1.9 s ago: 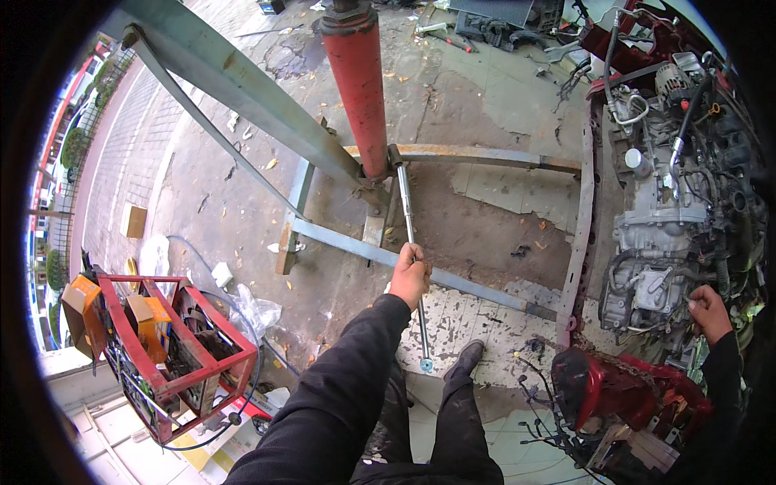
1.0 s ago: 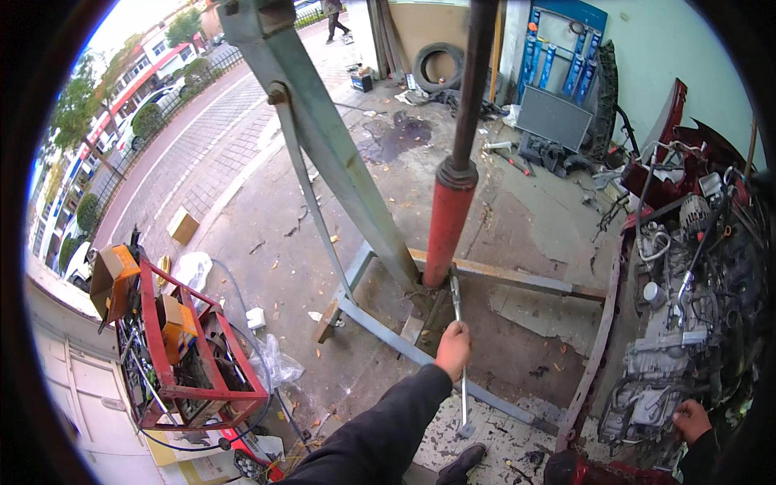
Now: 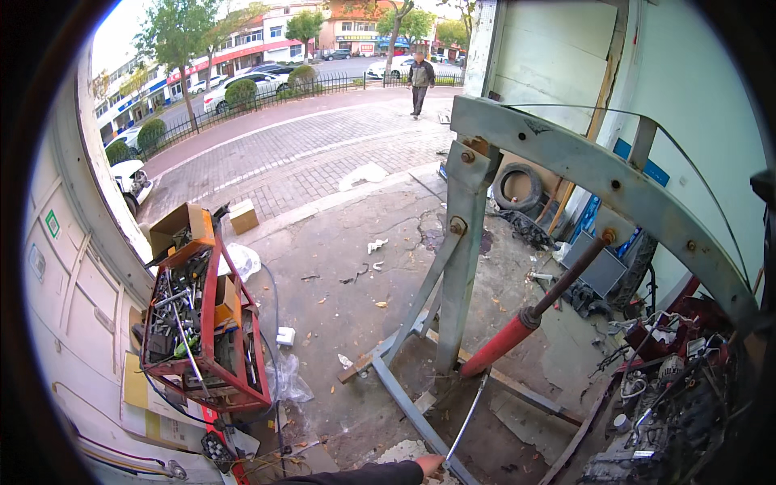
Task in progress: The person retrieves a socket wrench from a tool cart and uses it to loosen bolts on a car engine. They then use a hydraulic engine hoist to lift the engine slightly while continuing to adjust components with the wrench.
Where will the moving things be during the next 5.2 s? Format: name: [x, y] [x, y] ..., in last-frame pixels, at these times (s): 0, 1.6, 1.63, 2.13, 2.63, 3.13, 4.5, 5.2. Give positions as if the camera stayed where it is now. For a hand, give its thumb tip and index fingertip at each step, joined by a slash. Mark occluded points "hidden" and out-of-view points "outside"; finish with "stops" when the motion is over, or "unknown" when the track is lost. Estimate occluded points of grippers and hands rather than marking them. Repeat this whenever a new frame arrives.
long chrome wrench (hoist pump lever): [468, 417] [466, 419] [466, 421] [466, 423] [477, 409] [457, 405] [462, 421] [453, 427]
car engine and transmission assembly: [661, 418] [665, 418] [664, 418] [662, 418] [663, 421] [666, 423] [653, 449] [653, 454]
left hand: [447, 455]/[445, 463] [441, 469]/[433, 459] [442, 469]/[434, 460] [457, 466]/[445, 466] [471, 405]/[465, 423] [432, 434]/[425, 431] [445, 449]/[435, 440] [433, 459]/[428, 447]

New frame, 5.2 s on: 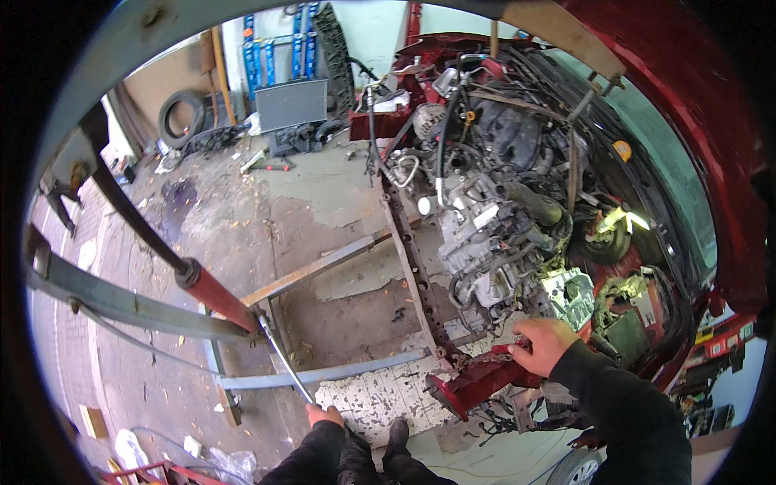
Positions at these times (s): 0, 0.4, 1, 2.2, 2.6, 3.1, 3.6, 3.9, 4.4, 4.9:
long chrome wrench (hoist pump lever): [297, 380] [290, 360] [282, 369] [321, 328] stops
car engine and transmission assembly: [500, 206] [500, 206] [500, 206] [481, 203] [483, 212] [482, 220] stops
left hand: [329, 407]/[315, 404] [300, 366]/[299, 373] [303, 399]/[298, 402] [446, 301]/[427, 290] [496, 283]/[475, 296] [489, 286]/[468, 299] stops
right hand: [514, 348]/[522, 334] [512, 348]/[519, 331] [508, 350]/[518, 335] [568, 251]/[574, 243] [556, 236]/[550, 238] [554, 234]/[549, 235] [555, 230]/[554, 237] [556, 234]/[555, 238] stops

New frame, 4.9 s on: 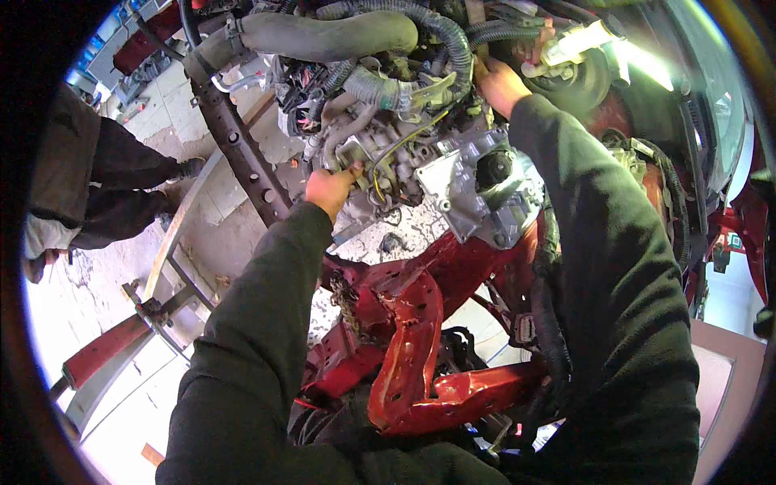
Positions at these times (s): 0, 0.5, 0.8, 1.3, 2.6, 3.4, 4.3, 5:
long chrome wrench (hoist pump lever): [156, 330] [156, 330] [156, 330] [156, 330] [156, 330] [156, 330] [154, 367] [181, 348]
car engine and transmission assembly: [352, 63] [353, 60] [356, 60] [354, 58] [353, 50] [387, 55] [365, 49] [373, 46]
left hand: [359, 168]/[344, 187] [356, 168]/[345, 182] [356, 167]/[344, 182] [357, 168]/[344, 187] [351, 170]/[344, 185] [296, 250]/[284, 240] [174, 397]/[158, 383] [239, 381]/[225, 372]
right hand: [470, 70]/[471, 61] [472, 73]/[475, 66] [491, 104]/[501, 86] [567, 220]/[568, 204] [469, 102]/[471, 109] [497, 103]/[497, 101] [475, 100]/[480, 106] [479, 100]/[485, 105]

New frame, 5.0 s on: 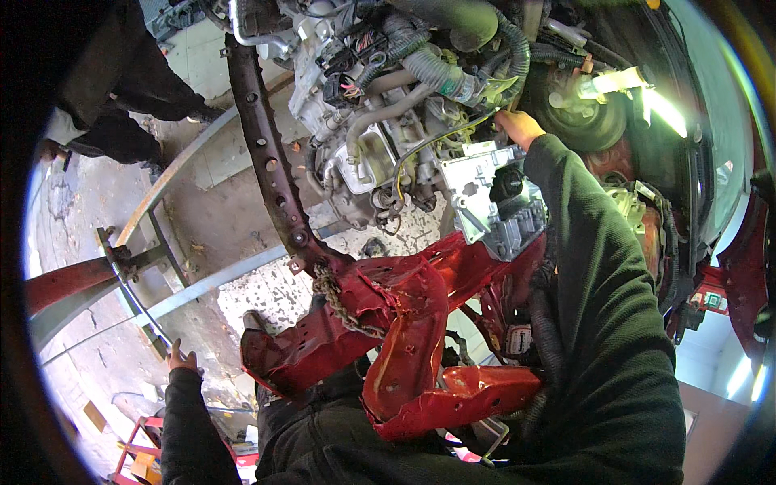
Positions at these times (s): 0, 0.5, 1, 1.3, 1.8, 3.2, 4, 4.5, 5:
long chrome wrench (hoist pump lever): [139, 306] [178, 284] hidden hidden hidden hidden hidden hidden hidden
car engine and transmission assembly: [406, 46] [361, 38] outside outside outside [342, 37] outside outside [344, 32]
round metal mount cap: hidden [692, 184] [692, 184] [686, 184] [698, 170] hidden [553, 199] [553, 199] hidden
small metal nut: hidden [685, 140] [685, 140] [685, 140] [685, 140] hidden hidden [680, 188] hidden
left hand: [191, 356]/[179, 342] [150, 276]/[145, 239] [706, 184]/[706, 167] [685, 188]/[686, 161] [687, 189]/[699, 150] [509, 176]/[518, 159] [675, 128]/[669, 106] [675, 190]/[684, 179] [498, 185]/[499, 175]
right hand: [494, 120]/[498, 127] [475, 110]/[478, 118] [479, 115]/[471, 114] [479, 113]/[471, 114] [478, 114]/[471, 118] [469, 110]/[465, 117] stops

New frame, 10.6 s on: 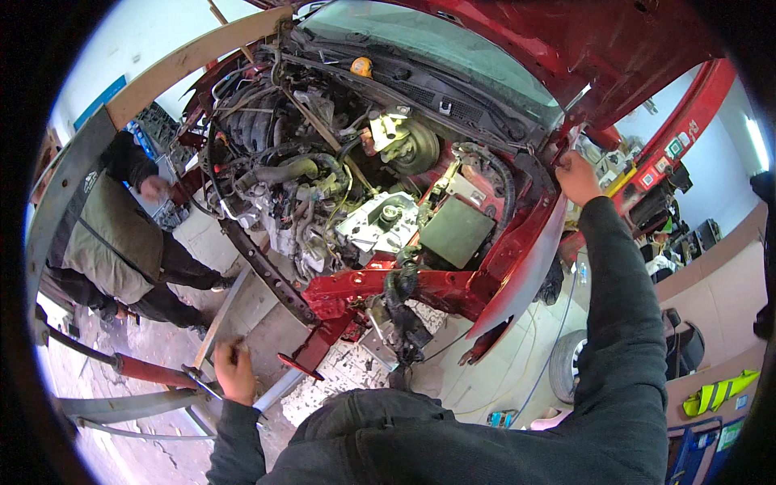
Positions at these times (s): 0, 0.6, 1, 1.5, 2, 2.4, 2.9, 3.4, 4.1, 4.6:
chrome ratchet with socket: [565, 154] [545, 144] [465, 177] [411, 201] [404, 214] [400, 215] [400, 215] [406, 214] [409, 211] [404, 216]
left hand: [243, 351]/[240, 339] [257, 309]/[250, 296] [378, 228]/[372, 207] [389, 207]/[393, 191] [320, 236]/[324, 234] [339, 261]/[337, 252] [337, 260]/[335, 253] [342, 252]/[339, 250] stops
right hand: [558, 167]/[562, 162] [546, 150]/[548, 134] [458, 175]/[453, 145] [418, 193]/[401, 169] [407, 206]/[401, 204] [400, 212]/[398, 209] [400, 212]/[396, 209] [404, 216]/[405, 208] [409, 215]/[407, 210] [401, 212]/[404, 209]

